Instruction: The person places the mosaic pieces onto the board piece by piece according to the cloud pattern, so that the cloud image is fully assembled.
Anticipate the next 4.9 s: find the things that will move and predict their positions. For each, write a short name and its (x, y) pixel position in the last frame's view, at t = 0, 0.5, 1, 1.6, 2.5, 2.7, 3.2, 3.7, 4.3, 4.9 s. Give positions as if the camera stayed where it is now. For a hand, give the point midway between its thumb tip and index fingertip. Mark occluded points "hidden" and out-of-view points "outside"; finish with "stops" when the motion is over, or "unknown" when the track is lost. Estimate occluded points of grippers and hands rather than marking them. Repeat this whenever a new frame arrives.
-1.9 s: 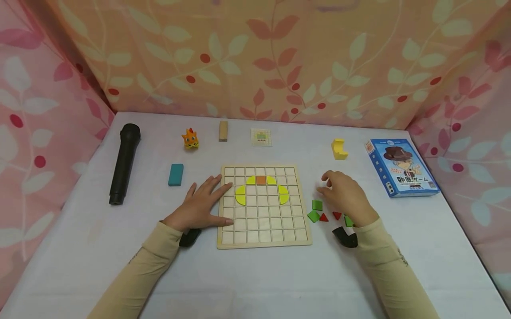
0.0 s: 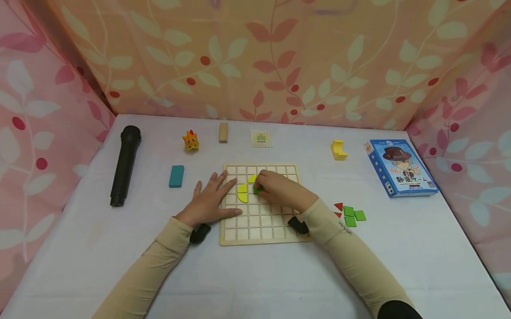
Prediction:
green square tile: (317, 205) (317, 205) (317, 205) (317, 205) (308, 192) (295, 187) (264, 188) stops
right hand: (256, 192) (251, 193) (255, 187) (314, 202) (308, 195) (295, 190) (266, 189) (263, 191) (261, 192) (315, 193)

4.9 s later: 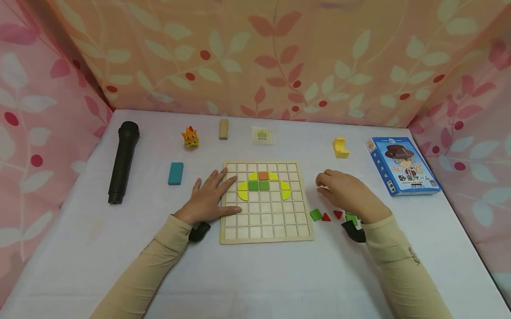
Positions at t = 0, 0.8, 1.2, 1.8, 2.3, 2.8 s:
green square tile: (349, 206) (348, 202) (347, 203) (307, 189) (280, 186) (274, 185)
right hand: (316, 192) (345, 205) (346, 204) (307, 190) (281, 185) (274, 183)

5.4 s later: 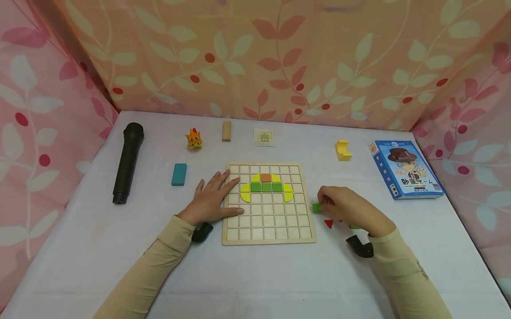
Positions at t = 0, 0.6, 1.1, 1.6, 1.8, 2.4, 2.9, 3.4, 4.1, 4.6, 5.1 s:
green square tile: (317, 208) (267, 190) (256, 196) stops
green square tile: (354, 226) (354, 226) (354, 226) (354, 226) (354, 226) (354, 226) (353, 222) (354, 221) (291, 194) (269, 194) (268, 197)
right hand: (318, 209) (269, 191) (257, 195) (256, 198) (257, 197) (321, 195) (350, 223) (351, 223) (292, 192) (267, 192) (265, 196)

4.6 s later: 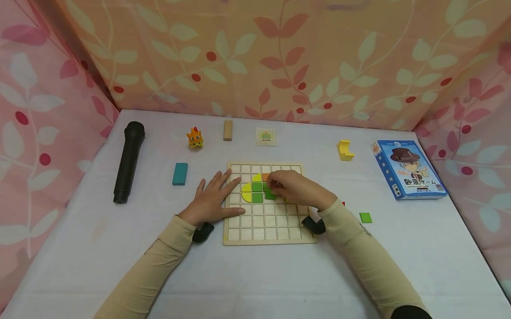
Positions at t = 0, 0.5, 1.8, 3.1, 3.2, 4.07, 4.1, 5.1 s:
green square tile: (366, 217) (366, 217) (365, 216) (289, 191) (283, 190) (280, 196) stops
right hand: (269, 192) (266, 196) (361, 218) (290, 190) (285, 190) (278, 193) (277, 193) (319, 188)

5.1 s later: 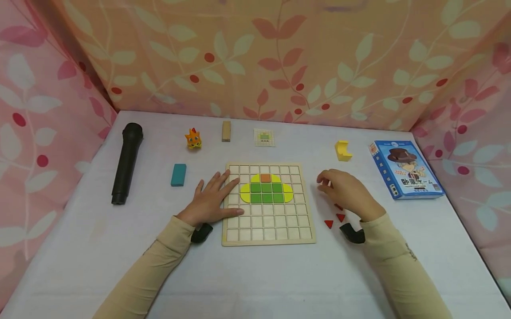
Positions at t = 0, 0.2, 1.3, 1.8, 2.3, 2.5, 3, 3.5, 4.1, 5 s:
red triangle tile: (339, 207) (339, 207) (328, 199) (290, 192) (264, 196) (260, 199) (256, 208) stops
right hand: (318, 188) (332, 194) (329, 201) (292, 194) (263, 197) (258, 201) (253, 210) (253, 211) (260, 205) (339, 216)

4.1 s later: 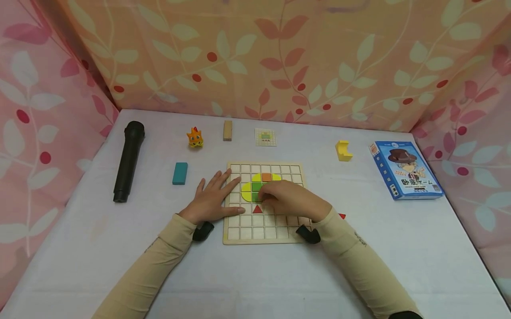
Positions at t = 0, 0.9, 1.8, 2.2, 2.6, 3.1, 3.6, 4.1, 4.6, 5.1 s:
red triangle tile: (343, 216) (343, 216) (343, 214) (325, 200) (298, 202) (272, 206) (268, 209) stops
right hand: (261, 204) (339, 216) (339, 218) (321, 206) (296, 204) (270, 207) (267, 209) (266, 213) (265, 210) (297, 203)

